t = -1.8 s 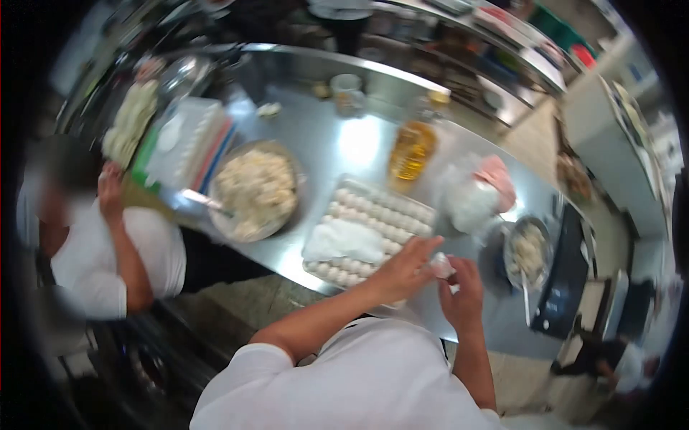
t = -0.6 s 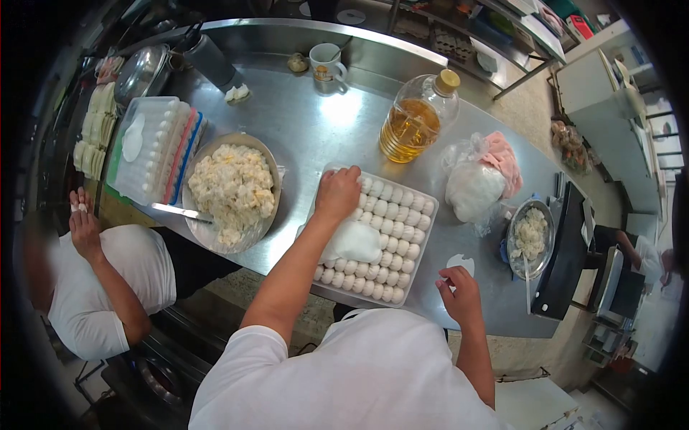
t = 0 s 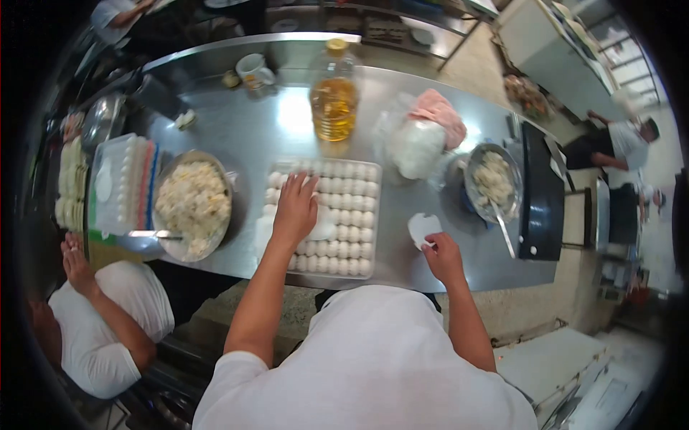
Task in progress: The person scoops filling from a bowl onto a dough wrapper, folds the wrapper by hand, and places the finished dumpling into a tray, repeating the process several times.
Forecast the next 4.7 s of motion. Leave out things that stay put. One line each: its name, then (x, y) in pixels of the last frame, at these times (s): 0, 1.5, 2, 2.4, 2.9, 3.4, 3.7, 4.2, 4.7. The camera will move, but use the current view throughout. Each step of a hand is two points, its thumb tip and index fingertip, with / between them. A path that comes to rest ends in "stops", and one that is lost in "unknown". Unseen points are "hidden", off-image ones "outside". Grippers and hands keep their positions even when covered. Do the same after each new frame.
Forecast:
round white dumpling wrapper: (424, 229) (484, 253) (466, 219) (456, 210) (455, 218) (458, 218) (460, 217) (462, 220) (476, 223)
flat metal filling spatula: (504, 230) (502, 218) (491, 227) (502, 220) (507, 223) (515, 222) (496, 218) (490, 235) (494, 234)
left hand: (314, 195)/(318, 174) (464, 246)/(475, 240) (455, 194)/(465, 200) (443, 187)/(452, 192) (441, 194)/(450, 199) (447, 195)/(453, 201) (448, 193)/(456, 199) (448, 193)/(459, 200) (473, 195)/(476, 205)
right hand: (425, 245)/(428, 238) (520, 228)/(513, 222) (505, 241)/(502, 234) (519, 232)/(513, 227) (522, 232)/(516, 226) (529, 229)/(522, 227) (516, 231)/(510, 228) (513, 250)/(510, 245) (512, 252)/(510, 245)

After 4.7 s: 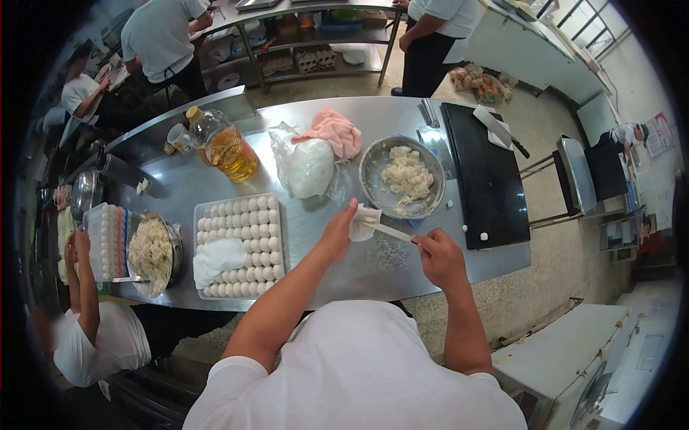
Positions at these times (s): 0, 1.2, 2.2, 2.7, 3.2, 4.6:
round white dumpling wrapper: (363, 223) (355, 210) (359, 227) (352, 226) (362, 231) (336, 236)
flat metal filling spatula: (390, 230) (390, 225) (394, 233) (425, 210) (408, 221) (422, 223)
left hand: (353, 196)/(370, 205) (324, 185)/(359, 187) (339, 201)/(366, 207) (335, 205)/(354, 206) (349, 207)/(367, 214) (301, 221)/(334, 212)
right hand: (422, 245)/(415, 237) (423, 242)/(416, 233) (427, 246)/(421, 241) (450, 213)/(449, 216) (444, 220)/(439, 219) (387, 236)/(389, 225)

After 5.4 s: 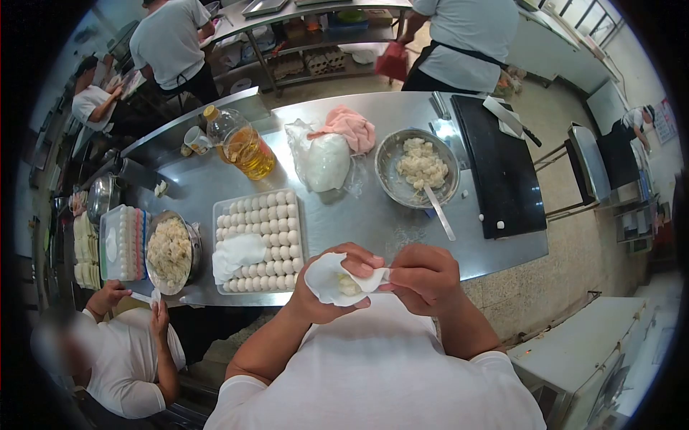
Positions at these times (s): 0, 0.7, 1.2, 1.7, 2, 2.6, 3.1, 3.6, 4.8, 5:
round white dumpling wrapper: (342, 279) (345, 280) (347, 271) (350, 267) (351, 265) (293, 261) (245, 238) (242, 216) hidden hidden
left hand: (371, 304)/(370, 272) (366, 292)/(362, 261) (362, 281)/(355, 256) (364, 281)/(358, 255) (357, 279)/(353, 256) (293, 268)/(288, 249) (235, 243)/(236, 219) (223, 224)/(217, 205) (232, 248)/(223, 234) (232, 253)/(225, 240)
right hand: (376, 286)/(388, 275) (373, 284)/(375, 272) (367, 266)/(369, 259) (369, 265)/(366, 257) (364, 265)/(361, 260) (299, 251)/(294, 246) (247, 247)/(241, 228) (245, 220)/(238, 212) (234, 208)/(222, 200) (276, 229)/(271, 219)

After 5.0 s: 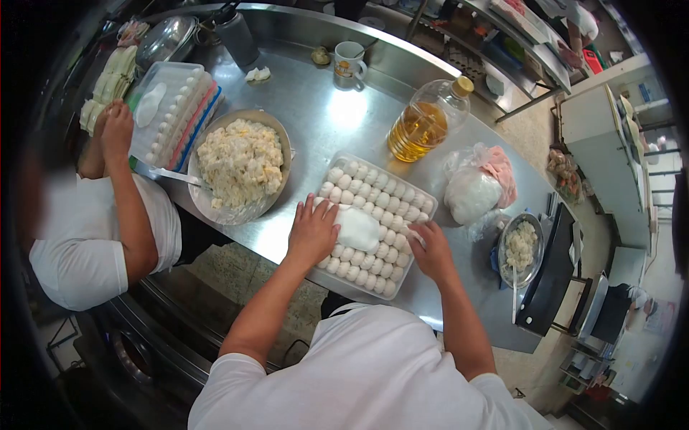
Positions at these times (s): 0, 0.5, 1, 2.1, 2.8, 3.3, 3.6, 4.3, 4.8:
round white dumpling wrapper: hidden hidden (450, 298) (479, 301) (489, 305) (474, 255) (487, 267) (483, 273) (483, 272)
stack of white dough wrappers: (353, 227) (357, 230) (426, 309) (368, 245) stops
flat metal filling spatula: (515, 295) (515, 295) (515, 295) (519, 282) (532, 289) (528, 285) (527, 282) (516, 295) (524, 294)
left hand: (337, 224)/(334, 202) (344, 224)/(342, 214) (453, 308)/(456, 292) (472, 272)/(486, 287) (483, 299)/(492, 299) (474, 252)/(475, 243) (487, 267)/(480, 262) (485, 254)/(489, 261) (485, 250)/(489, 258)
right hand: (413, 238)/(412, 223) (424, 288)/(423, 280) (446, 311)/(455, 307) (509, 297)/(516, 291) (534, 296)/(531, 288) (533, 299)/(530, 291) (531, 297)/(529, 290) (522, 309)/(521, 302) (524, 307)/(524, 301)

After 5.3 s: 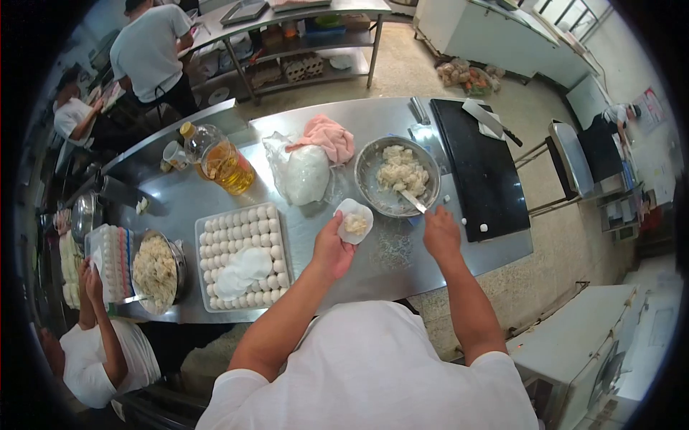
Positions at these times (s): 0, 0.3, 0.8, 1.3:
round white dumpling wrapper: (353, 221) (344, 236) (332, 282) (338, 294)
flat metal filling spatula: (416, 202) (420, 225) stops
left hand: (337, 210)/(352, 208) (317, 225)/(344, 217) (354, 304)/(331, 255) (371, 298)/(358, 269)
right hand: (432, 225)/(429, 220) (366, 248)/(368, 241) (354, 296)/(367, 273) (365, 288)/(373, 278)

